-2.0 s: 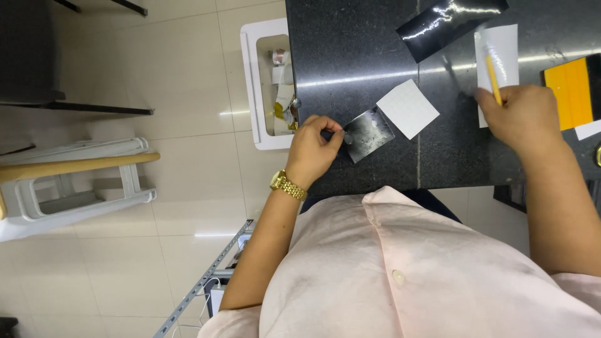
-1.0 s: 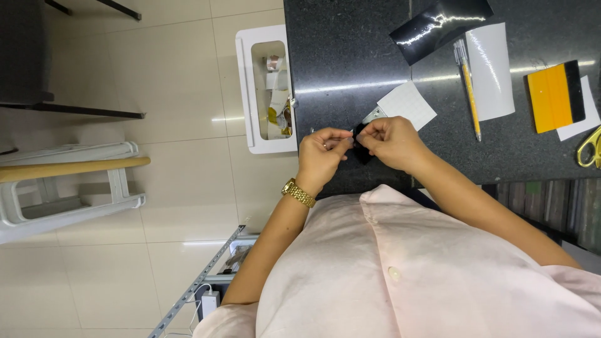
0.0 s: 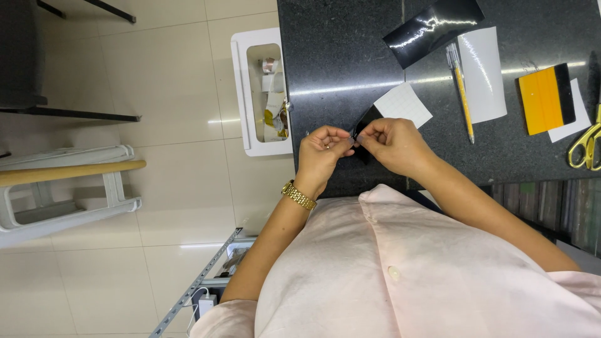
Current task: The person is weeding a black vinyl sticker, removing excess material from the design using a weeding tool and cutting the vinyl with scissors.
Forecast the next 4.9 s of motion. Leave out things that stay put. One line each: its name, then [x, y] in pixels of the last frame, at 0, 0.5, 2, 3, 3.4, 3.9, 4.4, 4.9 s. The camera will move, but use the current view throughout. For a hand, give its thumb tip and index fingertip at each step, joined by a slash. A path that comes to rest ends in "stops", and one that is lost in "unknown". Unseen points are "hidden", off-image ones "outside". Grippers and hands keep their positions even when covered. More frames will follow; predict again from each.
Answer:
black vinyl sticker on clear film: [364, 134] [367, 133] [372, 121] [375, 122] [375, 123] [374, 122] [369, 122] [371, 115]
left hand: [351, 142]/[349, 135] [351, 141]/[350, 134] [364, 139]/[357, 120] [368, 138]/[361, 120] [367, 139]/[359, 119] [363, 136]/[362, 120] [365, 128]/[358, 122] [357, 122]/[353, 120]
right hand: [364, 139]/[360, 142] [375, 134]/[374, 137] [383, 127]/[385, 125] [382, 120]/[382, 119] [383, 123]/[380, 120] [381, 121]/[377, 118] [375, 122]/[371, 116] [375, 122]/[369, 118]

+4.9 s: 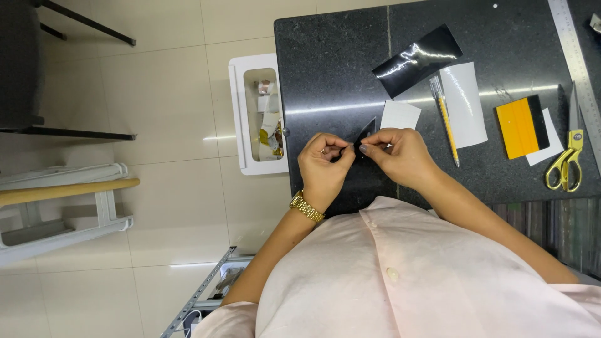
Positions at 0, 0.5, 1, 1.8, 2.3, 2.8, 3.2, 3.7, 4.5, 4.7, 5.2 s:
black vinyl sticker on clear film: [362, 141] [357, 139] [363, 132] [357, 133] [357, 131] [365, 129] [366, 132] [368, 133] [366, 131] stops
left hand: [350, 147]/[346, 146] [350, 136]/[343, 134] [351, 135]/[344, 117] [344, 136]/[341, 122] [349, 138]/[346, 125] [356, 136]/[359, 117] [357, 137]/[361, 117] [356, 132]/[356, 116] [347, 121]/[349, 122] [344, 122]/[347, 123] [345, 125]/[342, 123]
right hand: [366, 148]/[361, 143] [371, 137]/[366, 133] [368, 132]/[366, 131] [372, 128]/[368, 129] [362, 137]/[362, 119] [368, 124]/[365, 119] [372, 124]/[369, 118] [371, 125]/[367, 120] [369, 120]/[368, 119] [371, 117]/[371, 115] [371, 121]/[372, 113]

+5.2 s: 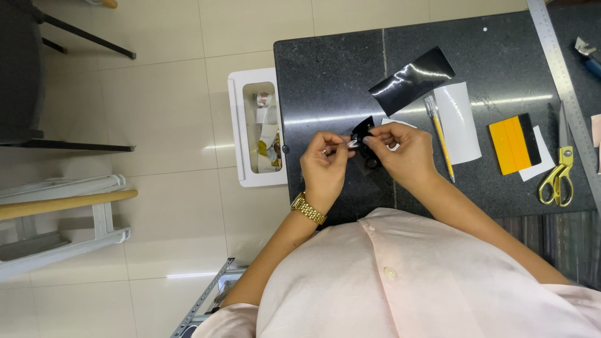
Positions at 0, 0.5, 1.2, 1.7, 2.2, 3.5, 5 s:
left hand: [344, 144]/[341, 142] [345, 145]/[352, 135] [337, 147]/[343, 136] [338, 146]/[349, 135] [351, 156]/[349, 130] [353, 155]/[348, 132] [353, 154]/[348, 137]
right hand: [369, 140]/[370, 132] [372, 138]/[369, 138] [375, 139]/[376, 141] [371, 154]/[375, 129] [380, 150]/[382, 119] [365, 161]/[366, 150] [374, 149]/[380, 126]

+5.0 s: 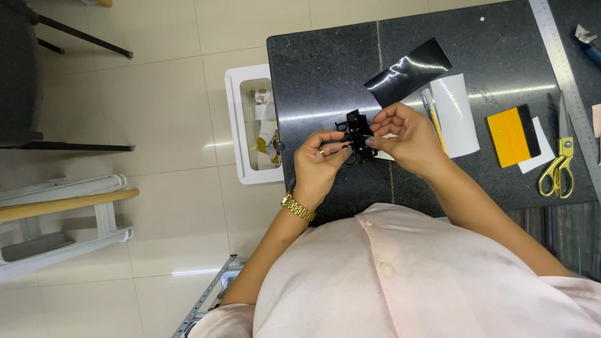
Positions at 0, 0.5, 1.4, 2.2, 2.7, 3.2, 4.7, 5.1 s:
black vinyl sticker on clear film: [357, 138] [359, 140] [364, 141] [360, 140] [375, 154] [382, 170] [391, 166] [386, 167]
gold-handled scissors: [563, 151] [563, 151] [563, 151] [563, 151] [563, 151] [563, 151] [493, 204] [455, 188]
left hand: [349, 149]/[343, 133] [350, 152]/[343, 135] [353, 152]/[345, 133] [345, 142]/[337, 144] [354, 162]/[355, 156] [360, 181]/[378, 161] [367, 167]/[392, 135] [367, 173]/[388, 135]
right hand: [370, 144]/[375, 121] [373, 141]/[375, 114] [371, 126]/[372, 125] [369, 137]/[370, 124] [385, 137]/[374, 135] [391, 143]/[377, 124] [529, 229]/[487, 203] [482, 216]/[455, 189]

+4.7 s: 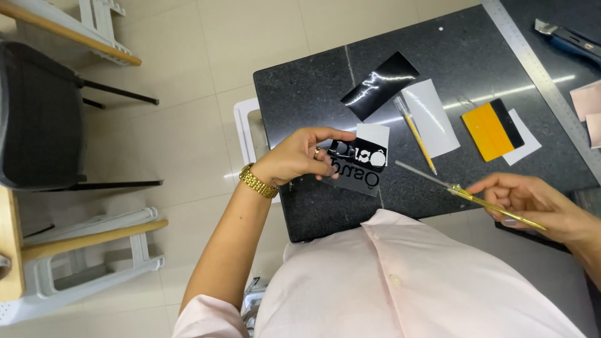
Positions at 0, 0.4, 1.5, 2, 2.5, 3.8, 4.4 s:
black vinyl sticker on clear film: [358, 167] [355, 169] [361, 167] [366, 169] [370, 173] [368, 174] [373, 175]
gold-handled scissors: [465, 193] [427, 182] [423, 181] [428, 187] [431, 189] [436, 186] [424, 182]
left hand: [336, 170]/[356, 140] [337, 176]/[355, 140] [339, 172]/[361, 138] [344, 176]/[365, 139] [345, 176]/[371, 138] [349, 178]/[375, 140] [354, 179]/[380, 143]
right hand: [503, 215]/[466, 195] [458, 207]/[432, 184] [458, 204]/[429, 182] [465, 205]/[435, 188] [474, 206]/[439, 193] [485, 199]/[444, 188] [465, 203]/[433, 181]

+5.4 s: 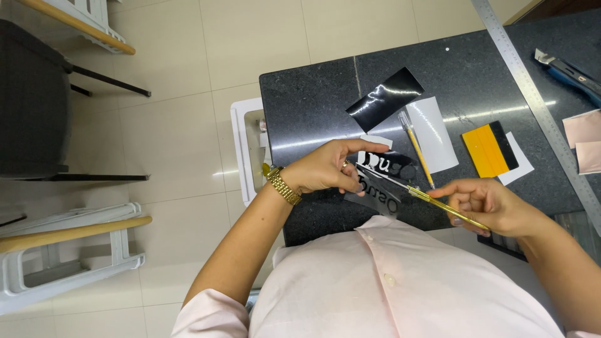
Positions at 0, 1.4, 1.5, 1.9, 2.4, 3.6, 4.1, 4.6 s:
black vinyl sticker on clear film: [381, 187] [281, 237] [274, 234] [244, 238] [236, 230] [353, 169] [357, 134] [333, 133]
black vinyl scrap with letter cutouts: hidden [271, 200] [263, 193] [249, 168] [254, 167] hidden hidden hidden
left hand: [362, 189]/[388, 151] [271, 244]/[270, 217] [260, 245]/[257, 216] [236, 252]/[227, 229] [231, 244]/[213, 216] [338, 185]/[329, 150] [346, 177]/[330, 139] [348, 152]/[344, 146]
right hand: [453, 222]/[430, 196] [276, 195]/[279, 190] [265, 180]/[268, 176] [267, 170]/[253, 163] [270, 167]/[245, 145] [376, 159]/[382, 144] [381, 126]/[394, 119] [358, 131]/[358, 123]

